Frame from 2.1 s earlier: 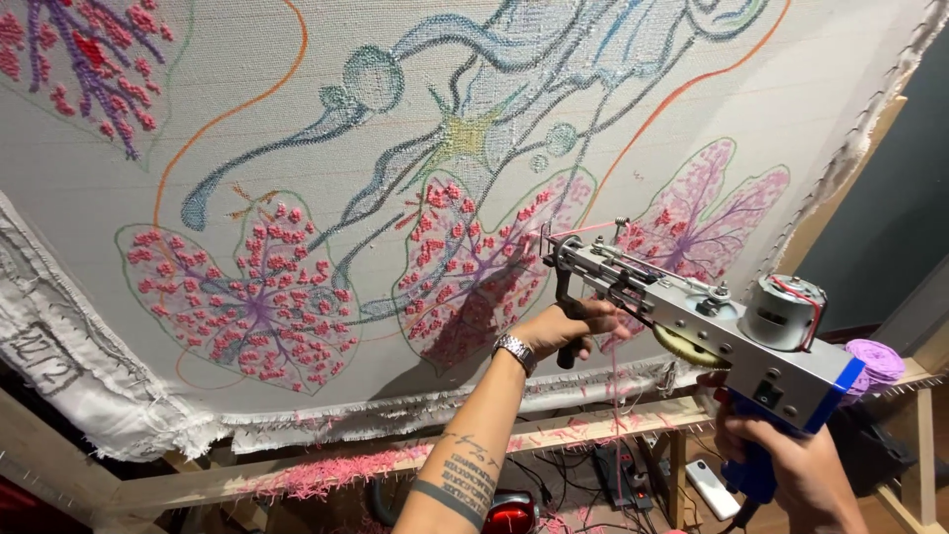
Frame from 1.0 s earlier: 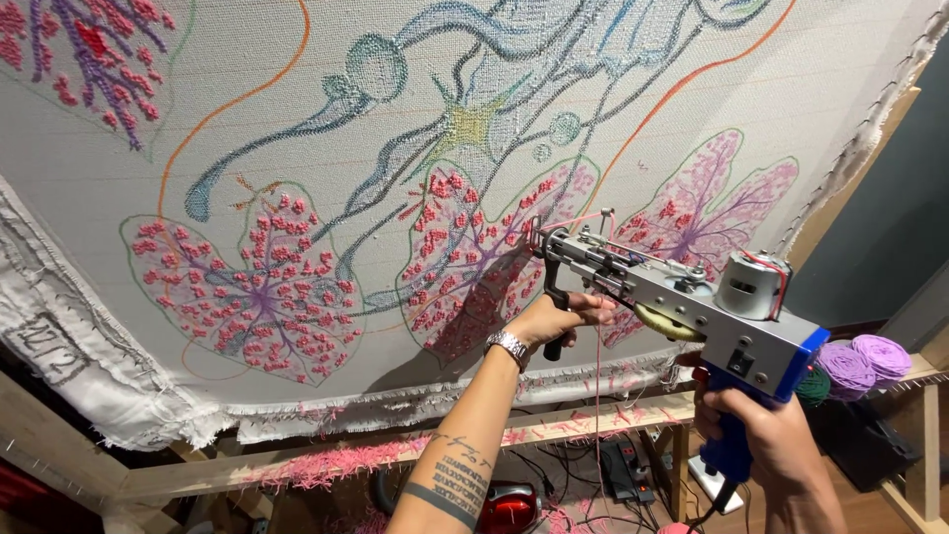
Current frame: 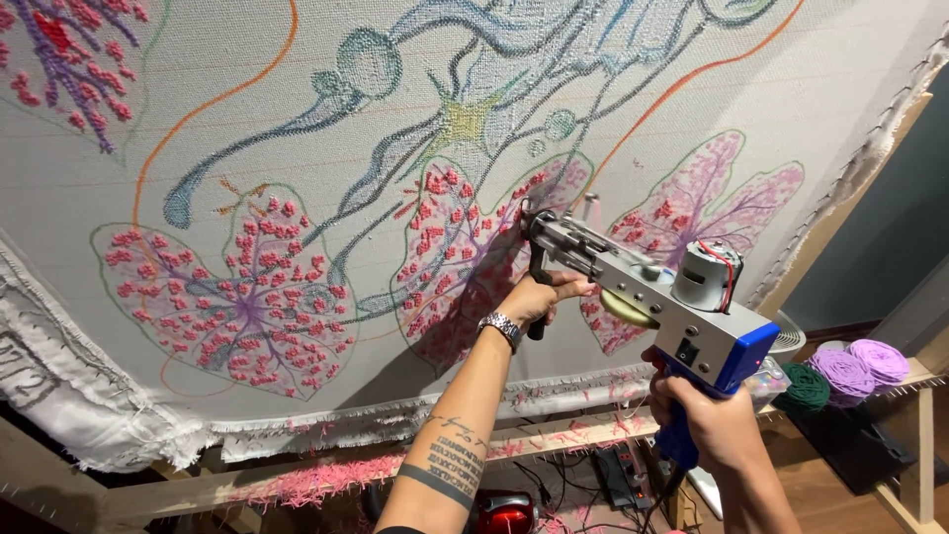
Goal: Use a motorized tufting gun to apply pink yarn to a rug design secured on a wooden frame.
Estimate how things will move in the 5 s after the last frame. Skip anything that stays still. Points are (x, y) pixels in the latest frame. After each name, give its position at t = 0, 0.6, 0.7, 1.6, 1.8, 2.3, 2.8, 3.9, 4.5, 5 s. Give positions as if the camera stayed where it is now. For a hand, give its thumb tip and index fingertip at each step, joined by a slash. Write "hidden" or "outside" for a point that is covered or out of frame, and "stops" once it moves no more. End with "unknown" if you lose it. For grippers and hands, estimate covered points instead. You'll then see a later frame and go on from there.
silver and blue tufting gun: (667, 304) (712, 318) (726, 326) (766, 347) (750, 344) (734, 343) (747, 348) (734, 332) (741, 324) (647, 222)
pink yarn strand: (584, 378) (584, 378) (584, 378) (584, 378) (584, 378) (584, 378) (584, 378) (584, 378) (584, 378) (612, 373)
left hand: (585, 282)/(587, 286) (608, 309)/(618, 296) (622, 313)/(630, 305) (655, 322)/(658, 320) (650, 330)/(652, 321) (640, 337)/(640, 338) (637, 357)/(637, 352) (629, 326)/(630, 338) (613, 308)/(621, 315) (515, 255)/(527, 264)
right hand: (663, 375)/(656, 361) (730, 405)/(726, 395) (748, 416)/(737, 397) (792, 441)/(772, 409) (768, 429)/(767, 416) (776, 433)/(765, 420) (792, 441)/(773, 419) (779, 438)/(766, 426) (801, 437)/(755, 390) (655, 458)/(675, 475)

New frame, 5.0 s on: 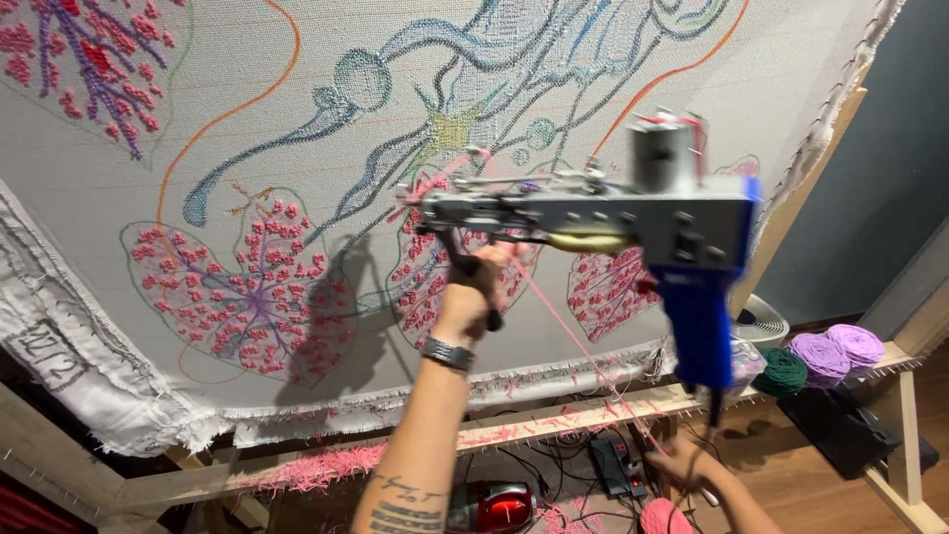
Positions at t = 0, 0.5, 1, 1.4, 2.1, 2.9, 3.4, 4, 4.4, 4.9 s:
silver and blue tufting gun: (615, 217) (549, 273) (572, 290) (578, 277) (676, 295) (667, 302) (608, 292) (629, 290) (655, 295) (725, 317)
pink yarn strand: (601, 371) (720, 284) (763, 126) (694, 273) (615, 372) stops
left hand: (502, 248)/(512, 256) (457, 273)/(447, 287) (471, 293)/(468, 300) (468, 293)/(474, 298) (557, 307)/(560, 310) (563, 300)/(561, 307) (544, 278)/(539, 287) (547, 273)/(534, 287) (561, 286)/(571, 281) (605, 295)/(611, 298)
right hand: (645, 456)/(664, 472) (755, 184)/(734, 189) (718, 84)/(708, 87) (682, 279)/(654, 260) (693, 365)/(689, 367) (684, 367)/(679, 355) (611, 353)/(622, 338) (614, 349)/(617, 347) (643, 354)/(648, 356) (724, 386)/(731, 381)

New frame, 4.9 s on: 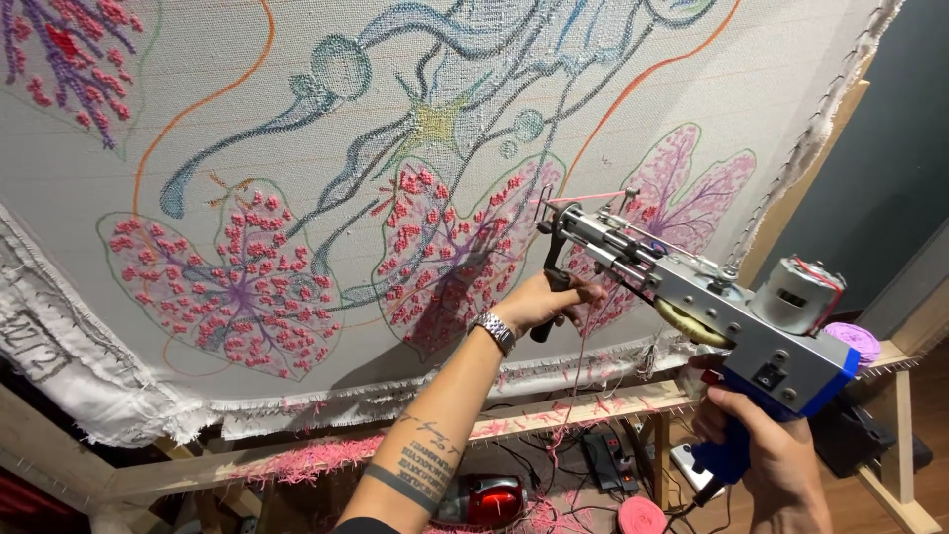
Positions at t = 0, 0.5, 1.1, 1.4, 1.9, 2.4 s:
silver and blue tufting gun: (719, 316) (753, 332) (741, 333) (727, 329) (721, 327) (707, 324)
left hand: (593, 290)/(601, 293) (508, 228)/(499, 225) (518, 254)/(510, 253) (534, 264)/(513, 266) (523, 244)/(522, 250) (549, 309)/(545, 305)
right hand: (716, 392)/(723, 385) (745, 413)/(743, 402) (737, 416)/(726, 392) (727, 416)/(719, 397) (719, 413)/(712, 391) (708, 408)/(707, 392)

